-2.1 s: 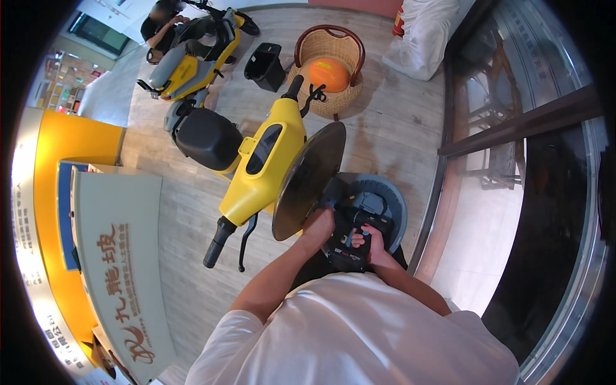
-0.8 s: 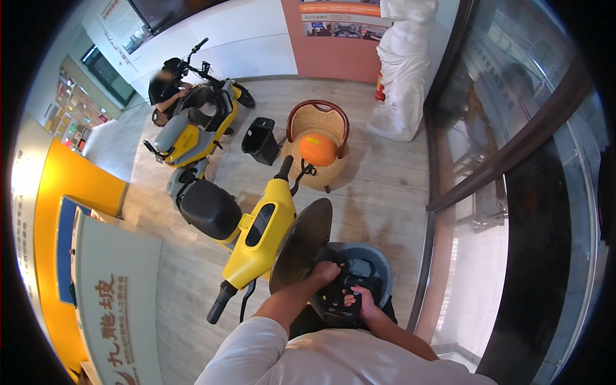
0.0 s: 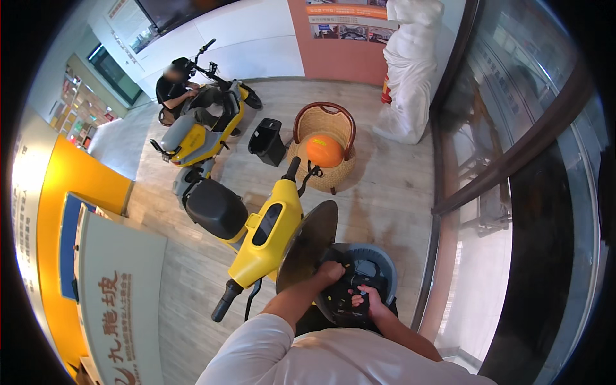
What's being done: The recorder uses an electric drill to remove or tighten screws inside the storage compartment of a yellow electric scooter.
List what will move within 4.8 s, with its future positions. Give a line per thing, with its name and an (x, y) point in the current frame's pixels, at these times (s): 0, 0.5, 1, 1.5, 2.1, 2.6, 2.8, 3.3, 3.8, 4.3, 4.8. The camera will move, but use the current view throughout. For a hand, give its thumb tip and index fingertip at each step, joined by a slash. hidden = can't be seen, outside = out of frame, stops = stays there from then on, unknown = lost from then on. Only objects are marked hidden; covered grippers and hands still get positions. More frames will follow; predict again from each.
black cordless drill: (366, 291) (366, 288) (368, 287) (379, 286) (387, 290) (385, 292) (380, 289) (364, 288) stops
left hand: (341, 273)/(338, 275) (344, 275)/(339, 277) (347, 273)/(342, 275) (349, 272)/(345, 274) (345, 273)/(341, 274) (346, 274)/(343, 275) (340, 277)/(339, 277) (329, 291)/(333, 289) (326, 297)/(329, 297) stops
right hand: (359, 287)/(353, 291) (362, 285)/(354, 290) (364, 284)/(360, 290) (379, 286)/(371, 292) (387, 290)/(378, 294) (384, 292)/(375, 295) (380, 287)/(372, 291) (365, 285)/(358, 289) stops

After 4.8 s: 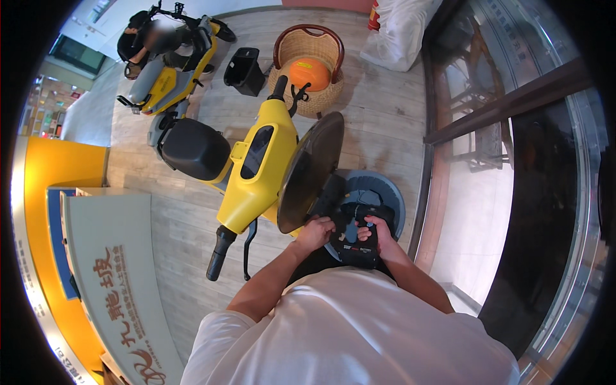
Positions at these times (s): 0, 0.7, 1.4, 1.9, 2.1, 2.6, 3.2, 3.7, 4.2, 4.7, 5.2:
left hand: (329, 232)/(331, 231) (329, 231)/(331, 231) (328, 232)/(331, 231) (328, 232)/(330, 232) (328, 232)/(331, 232) (327, 232)/(330, 232) (328, 232)/(330, 231) (328, 233)/(331, 231) (327, 232)/(331, 231) (326, 232)/(329, 232) (329, 213)/(332, 213)

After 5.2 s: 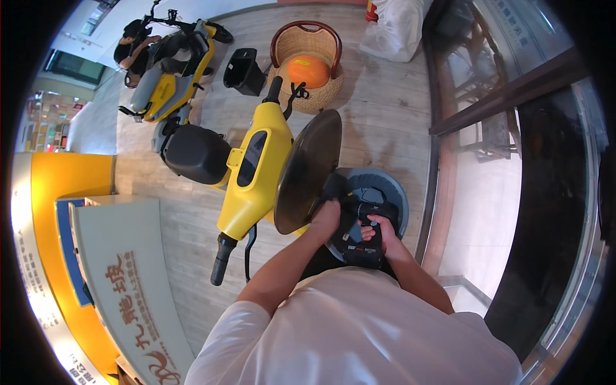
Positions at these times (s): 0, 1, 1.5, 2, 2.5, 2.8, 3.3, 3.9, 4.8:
black cordless drill: (371, 220) (374, 212) (372, 205) (375, 205) (401, 208) (398, 208) (409, 205) (427, 187) (406, 192)
left hand: (333, 212)/(336, 212) (350, 199)/(345, 201) (349, 193)/(347, 195) (351, 196)/(349, 200) (354, 197)/(350, 197) (352, 200)/(349, 199) (352, 198)/(349, 198) (353, 195)/(350, 196) (352, 198)/(348, 200)
right hand: (369, 216)/(363, 223) (368, 210)/(365, 216) (369, 207)/(362, 215) (371, 209)/(366, 217) (399, 218)/(402, 225) (406, 213)/(406, 218) (407, 207)/(408, 211) (416, 198)/(422, 197) (399, 209)/(408, 198)

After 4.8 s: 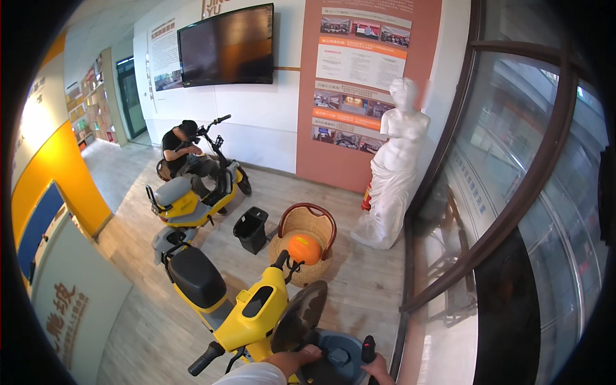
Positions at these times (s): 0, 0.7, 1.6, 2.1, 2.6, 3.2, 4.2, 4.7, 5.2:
left hand: (319, 356)/(314, 357) (318, 355)/(315, 356) (318, 355)/(311, 353) (314, 356)/(311, 355) (315, 354)/(312, 355) (312, 355)/(310, 355) (317, 356)/(314, 357) (315, 355)/(312, 356) (318, 371)/(313, 370)

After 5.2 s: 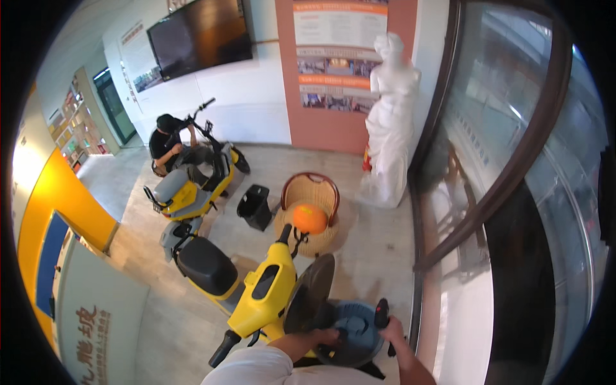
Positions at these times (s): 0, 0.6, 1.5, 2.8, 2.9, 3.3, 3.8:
black cordless drill: (382, 317) (381, 314) (381, 314) (437, 339) (439, 331) (444, 309) (441, 278)
round gray storage bin with tinted lid: (346, 328) (346, 328) (346, 328) (398, 332) (410, 325) (437, 307) (426, 273)
left hand: (338, 339)/(334, 338) (328, 350)/(327, 348) (330, 348)/(327, 344) (370, 358)/(366, 359) (377, 354)/(373, 356) (390, 339)/(388, 341) (394, 311)/(392, 312)
right hand: (380, 328)/(386, 320) (380, 329)/(386, 319) (380, 328)/(385, 318) (427, 352)/(436, 342) (430, 345)/(438, 335) (439, 322)/(446, 312) (439, 292)/(444, 282)

